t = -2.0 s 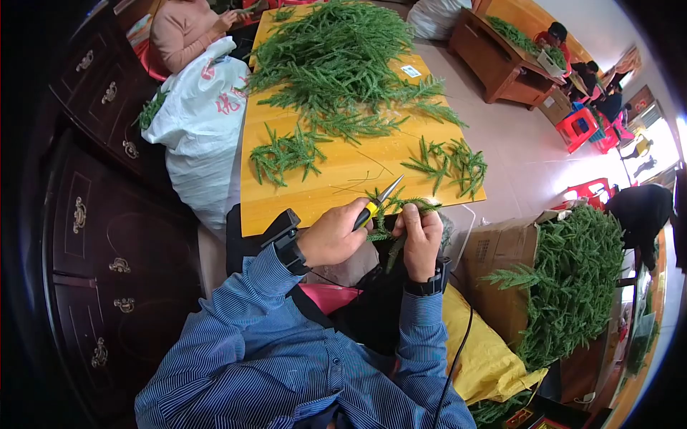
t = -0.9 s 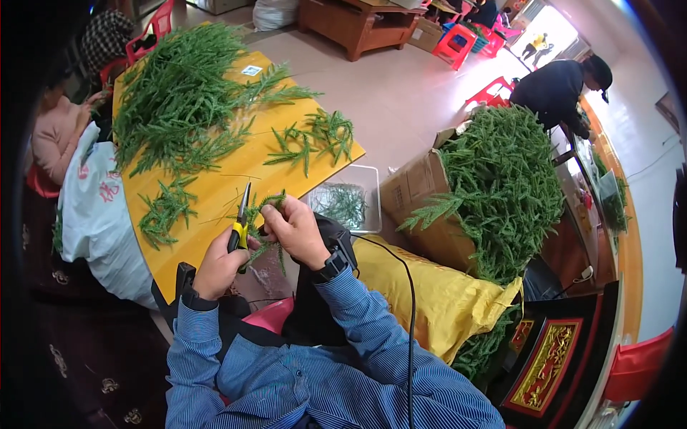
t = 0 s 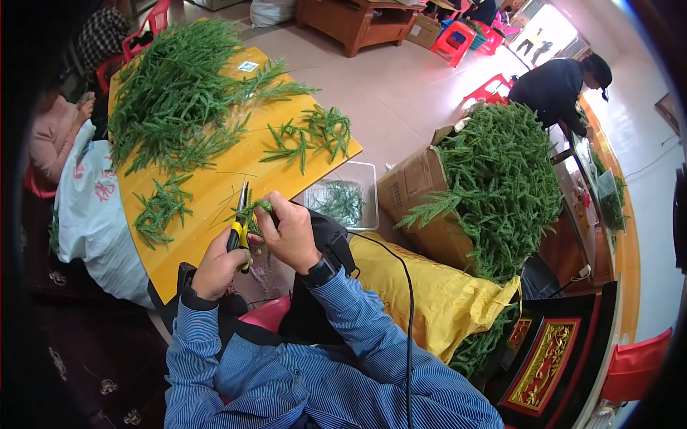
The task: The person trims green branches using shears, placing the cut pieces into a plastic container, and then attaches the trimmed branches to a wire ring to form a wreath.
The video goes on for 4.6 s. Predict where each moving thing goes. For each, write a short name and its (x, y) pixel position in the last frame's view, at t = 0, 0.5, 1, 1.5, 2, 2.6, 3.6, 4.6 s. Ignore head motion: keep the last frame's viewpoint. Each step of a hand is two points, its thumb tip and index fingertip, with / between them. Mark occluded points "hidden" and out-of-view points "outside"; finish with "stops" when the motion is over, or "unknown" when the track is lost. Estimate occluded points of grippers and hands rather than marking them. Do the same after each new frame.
yellow and black pliers: (240, 223) (243, 223) (245, 223) (244, 230) (250, 231) (250, 231) (260, 221) (264, 221)
green sprig ring: (253, 216) (257, 213) (260, 214) (258, 218) (262, 218) (265, 216) (278, 216) (277, 221)
left hand: (246, 255)/(254, 235) (248, 255)/(257, 236) (248, 256)/(256, 236) (247, 260)/(248, 231) (253, 260)/(250, 231) (257, 258)/(250, 228) (264, 251)/(263, 217) (270, 245)/(258, 224)
right hand: (261, 206)/(266, 208) (264, 204)/(268, 206) (262, 205)/(269, 211) (258, 207)/(261, 214) (262, 205)/(265, 212) (263, 209)/(267, 211) (275, 202)/(273, 205) (271, 207)/(272, 212)

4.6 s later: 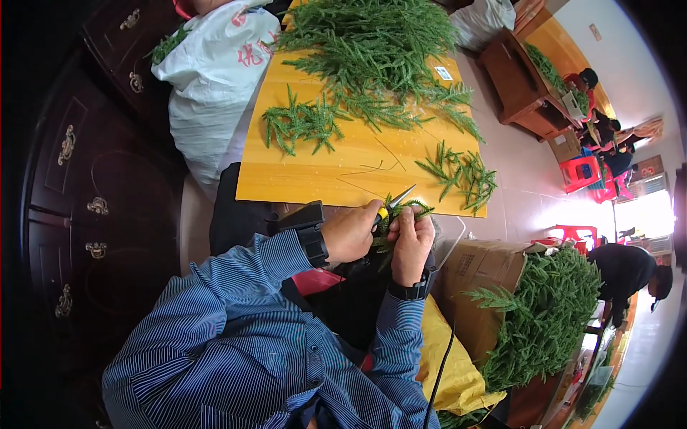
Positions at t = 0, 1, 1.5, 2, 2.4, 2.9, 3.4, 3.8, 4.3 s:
yellow and black pliers: (385, 209) (383, 209) (371, 218) (363, 206) (360, 195) (363, 192) (358, 213) (322, 236) (322, 249)
green sprig ring: (399, 220) (398, 222) (408, 225) (410, 225) (418, 226) (428, 226) (431, 232) (406, 206) (326, 123)
left hand: (374, 232)/(378, 207) (379, 230)/(388, 208) (361, 239)/(370, 221) (360, 228)/(369, 216) (357, 217)/(363, 204) (366, 205)/(370, 196) (354, 232)/(368, 221) (315, 254)/(330, 242) (315, 269)/(331, 257)
right hand: (407, 208)/(402, 211) (416, 205)/(410, 208) (432, 207)/(426, 208) (430, 208)/(425, 208) (441, 210)/(437, 211) (451, 212)/(449, 205) (456, 213)/(448, 215) (435, 188)/(430, 189) (346, 117)/(358, 108)

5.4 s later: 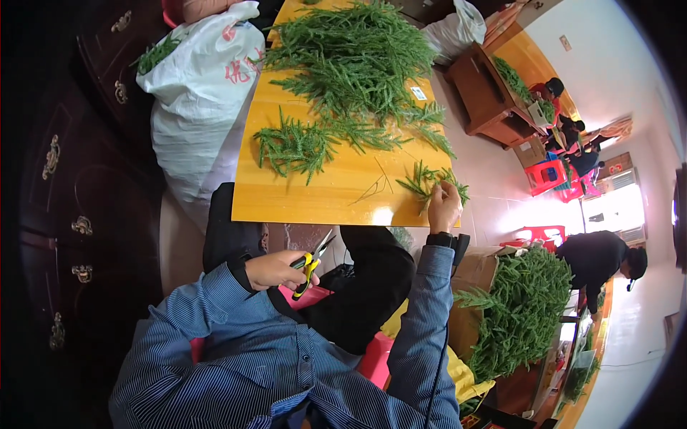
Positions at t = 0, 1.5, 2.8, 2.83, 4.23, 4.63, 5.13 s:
yellow and black pliers: (310, 262) (336, 235) (339, 224) (339, 224) (361, 220) stops
green sprig ring: (427, 184) (372, 230) (352, 236) (352, 236) (370, 237) stops
left hand: (304, 282)/(317, 267) (332, 259)/(340, 243) (326, 244)/(337, 217) (326, 245)/(337, 217) (356, 236)/(361, 214) (361, 234)/(365, 216) (359, 237)/(358, 223)
right hand: (437, 185)/(442, 184) (388, 223)/(391, 219) (363, 225)/(357, 227) (363, 224)/(357, 227) (385, 224)/(378, 225) (392, 221)/(386, 222) (391, 221)/(385, 222)

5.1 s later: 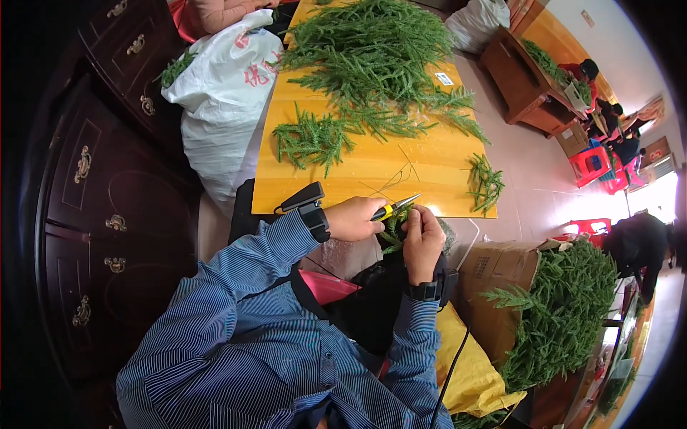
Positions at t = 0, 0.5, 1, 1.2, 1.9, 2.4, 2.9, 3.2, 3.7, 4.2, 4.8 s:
yellow and black pliers: (389, 210) (382, 209) (379, 207) (376, 197) (382, 208) (343, 224) (328, 240) (331, 240) (331, 243) (333, 249) (331, 250)
green sprig ring: (397, 228) (410, 223) (419, 223) (428, 220) (432, 226) (436, 223) (358, 132) (332, 136) (324, 146) stops
left hand: (382, 228)/(383, 214) (376, 228)/(376, 214) (377, 225)/(380, 214) (371, 213)/(375, 203) (384, 221)/(392, 215) (340, 238)/(355, 228) (326, 253)/(339, 245) (331, 255)/(340, 248) (329, 260)/(342, 251) (328, 264)/(342, 254) (326, 266)/(341, 255)
right hand: (416, 210)/(411, 212) (433, 209)/(424, 208) (442, 210)/(433, 211) (452, 212)/(444, 212) (455, 213)/(450, 214) (458, 211)/(451, 212) (376, 113)/(370, 113) (339, 139)/(349, 121) (352, 137)/(365, 117) (491, 191)/(499, 190) (501, 188)/(496, 186)

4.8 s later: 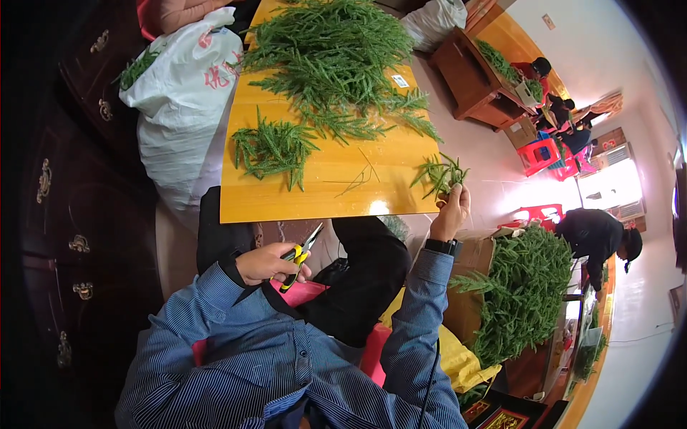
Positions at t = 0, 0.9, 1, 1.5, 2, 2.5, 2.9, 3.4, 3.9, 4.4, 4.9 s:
yellow and black pliers: (299, 254) (333, 212) (336, 213) (338, 217) (332, 214) (341, 226) (349, 239) (342, 222) (337, 210) (343, 219) (347, 224)
green sprig ring: (443, 178) (367, 223) (367, 228) (364, 237) (361, 223) (371, 245) (377, 252) (375, 234) (360, 211) (371, 222) (363, 231)
left hand: (297, 270)/(308, 258) (316, 229)/(336, 199) (314, 227)/(339, 197) (314, 227)/(341, 199) (316, 231)/(330, 201) (325, 230)/(350, 208) (331, 236)/(360, 220) (332, 237)/(353, 211) (334, 228)/(341, 205) (337, 235)/(350, 209) (340, 243)/(357, 216)
right hand: (456, 185)/(451, 182) (391, 212)/(382, 213) (385, 216)/(376, 220) (379, 218)/(372, 223) (375, 217)/(368, 211) (380, 219)/(371, 220) (376, 223)/(366, 225) (415, 210)/(390, 205) (371, 224)/(387, 212) (374, 223)/(384, 216) (377, 219)/(380, 213)

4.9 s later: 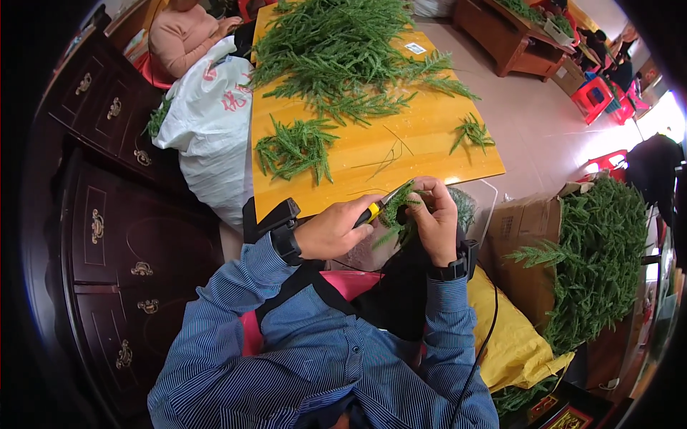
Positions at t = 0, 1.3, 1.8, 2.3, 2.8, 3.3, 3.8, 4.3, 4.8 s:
yellow and black pliers: (376, 207) (382, 204) (383, 199) (387, 201) (383, 184) (388, 192) (388, 190) (381, 192) (379, 193)
green sprig ring: (396, 211) (409, 221) (399, 213) (398, 218) (392, 199) (400, 198) (390, 198) (382, 204) (381, 208)
left hand: (372, 228)/(385, 196) (378, 225)/(386, 191) (383, 220)/(387, 188) (380, 223)/(388, 188) (380, 206)/(378, 174) (384, 218)/(390, 184) (383, 215)/(388, 178) (383, 215)/(377, 183) (374, 215)/(372, 183)
right hand: (410, 196)/(413, 188) (408, 198)/(403, 194) (405, 198)/(404, 192) (405, 201)/(408, 200) (410, 197)/(412, 184) (404, 200)/(400, 193) (403, 207)/(398, 189) (397, 213)/(389, 198) (399, 216)/(388, 203)

